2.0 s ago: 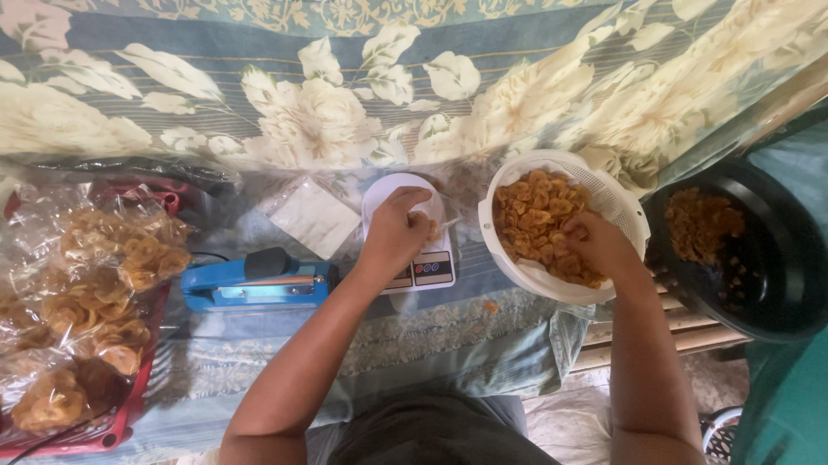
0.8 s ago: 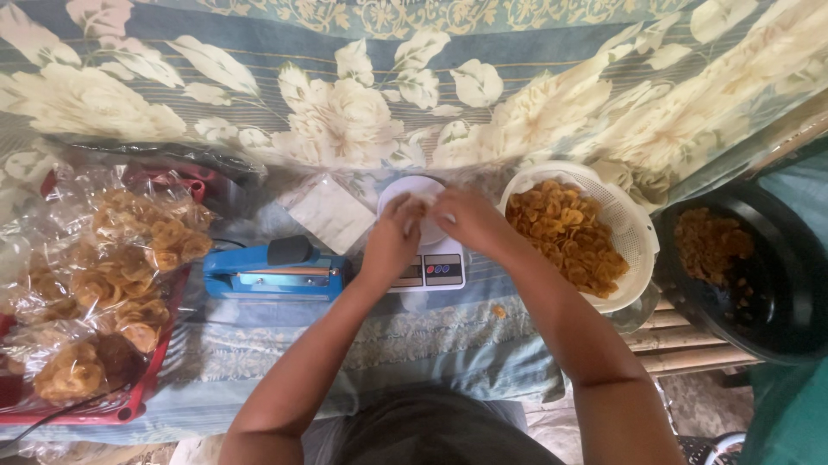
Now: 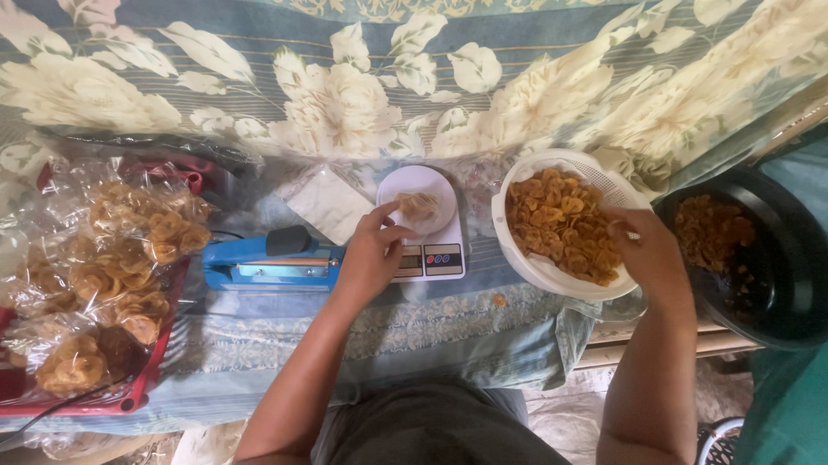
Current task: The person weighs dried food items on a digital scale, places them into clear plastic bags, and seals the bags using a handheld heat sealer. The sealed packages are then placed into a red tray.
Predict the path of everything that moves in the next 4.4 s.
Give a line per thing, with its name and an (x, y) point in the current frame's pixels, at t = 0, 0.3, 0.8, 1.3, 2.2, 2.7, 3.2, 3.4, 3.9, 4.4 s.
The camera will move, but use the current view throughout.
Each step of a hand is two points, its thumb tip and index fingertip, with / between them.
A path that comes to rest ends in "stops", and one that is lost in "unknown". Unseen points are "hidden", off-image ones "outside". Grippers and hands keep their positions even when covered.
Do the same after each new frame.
small clear bag of dried chips: (419, 207) (419, 207) (416, 208) (433, 211) (429, 206) (428, 205) (430, 207) (432, 196) (424, 202) (423, 202)
pinch of dried chips: hidden hidden (567, 241) (443, 199) hidden hidden hidden hidden hidden hidden
left hand: (398, 244)/(414, 234) (404, 250)/(423, 238) (411, 241)/(428, 214) (429, 207)/(435, 187) (423, 225)/(432, 208) (415, 215)/(427, 197) (429, 204)/(436, 185) (426, 199)/(433, 176) (415, 222)/(429, 210) (408, 223)/(425, 212)
right hand: (612, 227)/(610, 207) (557, 264)/(565, 235) (575, 241)/(576, 236) (452, 203)/(456, 195) (568, 208)/(569, 198) (568, 204)/(569, 193) (437, 195)/(440, 188) (466, 183)/(467, 179) (572, 200)/(577, 189) (639, 214)/(641, 201)

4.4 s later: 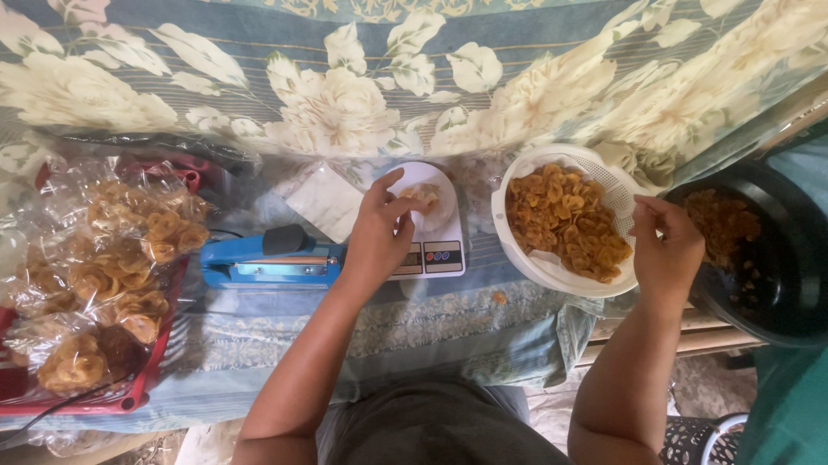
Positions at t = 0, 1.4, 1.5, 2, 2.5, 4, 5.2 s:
left hand: (405, 219)/(423, 208) (400, 251)/(418, 229) (405, 253)/(423, 229) (428, 246)/(445, 219) (419, 235)/(433, 213) (407, 234)/(422, 218) (399, 225)/(414, 211)
right hand: (639, 208)/(642, 194) (457, 216)/(453, 199) (497, 217)/(495, 203) (583, 257)/(596, 247) (608, 235)/(611, 228) (595, 216)/(596, 206) (583, 207)/(594, 205)

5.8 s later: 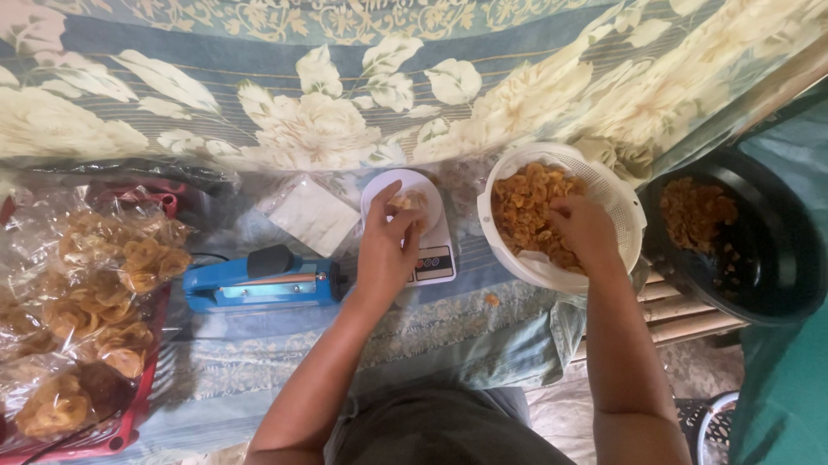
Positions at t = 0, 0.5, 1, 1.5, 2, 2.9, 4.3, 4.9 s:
left hand: (413, 229)/(420, 216) (401, 229)/(412, 214) (394, 229)/(405, 213) (391, 234)/(402, 217) (394, 247)/(414, 222) (401, 260)/(407, 233) (400, 239)/(405, 224) (404, 230)/(402, 219)
right hand: (550, 213)/(553, 206) (534, 214)/(531, 208) (540, 210)/(529, 199) (530, 183)/(537, 177) (441, 273)/(448, 267) (420, 241)/(427, 224) (438, 245)/(424, 225) (465, 222)/(470, 224)

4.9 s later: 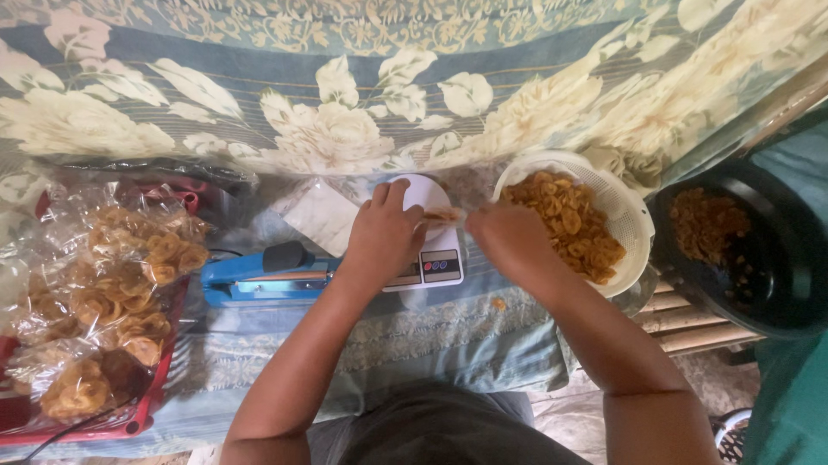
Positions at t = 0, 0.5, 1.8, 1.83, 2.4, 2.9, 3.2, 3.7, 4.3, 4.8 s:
small clear bag of dried chips: (437, 217) (448, 250) (443, 231) (442, 231) (438, 237) (436, 231) (429, 242) (431, 247) (367, 235) (266, 254)
left hand: (418, 235)/(416, 223) (431, 246)/(432, 238) (407, 208)/(433, 195) (406, 207)/(432, 194) (412, 209)/(433, 207) (415, 212)/(425, 216) (410, 215)/(419, 218) (401, 226)/(410, 224) (335, 292)/(320, 269) (267, 318)/(255, 297)
right hand: (477, 230)/(481, 232) (475, 246)/(485, 239) (471, 222)/(474, 217) (474, 223)/(476, 217) (470, 211)/(456, 211) (471, 220)/(457, 221) (455, 228)/(447, 221) (457, 222)/(442, 224) (365, 219)/(356, 219) (288, 303)/(264, 300)

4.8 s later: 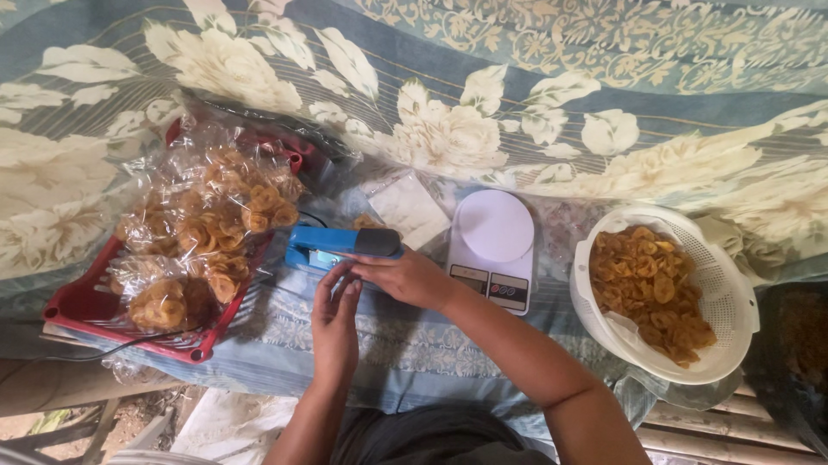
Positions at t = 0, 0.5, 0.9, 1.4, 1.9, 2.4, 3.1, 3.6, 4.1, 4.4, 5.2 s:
left hand: (351, 288)/(344, 263) (349, 274)/(337, 257) (362, 275)/(339, 258) (363, 272)/(326, 253) (365, 271)/(325, 253) (355, 271)/(335, 260) (367, 273)/(340, 256) (366, 273)/(338, 256) (369, 267)/(340, 249) (370, 267)/(333, 249) (371, 267)/(329, 246)
right hand: (372, 279)/(353, 269) (377, 294)/(357, 271) (387, 295)/(368, 268) (407, 252)/(394, 216) (391, 272)/(377, 253) (397, 271)/(386, 256) (400, 268)/(388, 256) (398, 271)/(386, 254) (381, 255)/(364, 234) (387, 263)/(371, 241) (380, 258)/(367, 237)

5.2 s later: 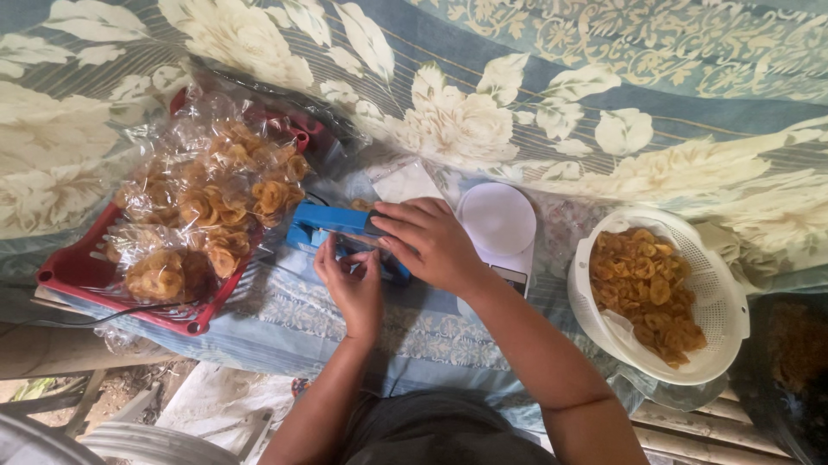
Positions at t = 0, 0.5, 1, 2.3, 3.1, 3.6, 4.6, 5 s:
sealed clear packet of chips: hidden hidden hidden (329, 192) (316, 183) (283, 167) (191, 122) (191, 122)
left hand: (374, 255)/(332, 231) (376, 254)/(335, 228) (372, 256)/(330, 229) (374, 260)/(328, 237) (320, 156)/(304, 171) (208, 86)/(183, 104) (354, 275)/(359, 278) (365, 259)/(374, 272)
right hand: (386, 245)/(376, 223) (290, 172)/(276, 167) (364, 185)/(344, 168) (394, 261)/(377, 239) stops

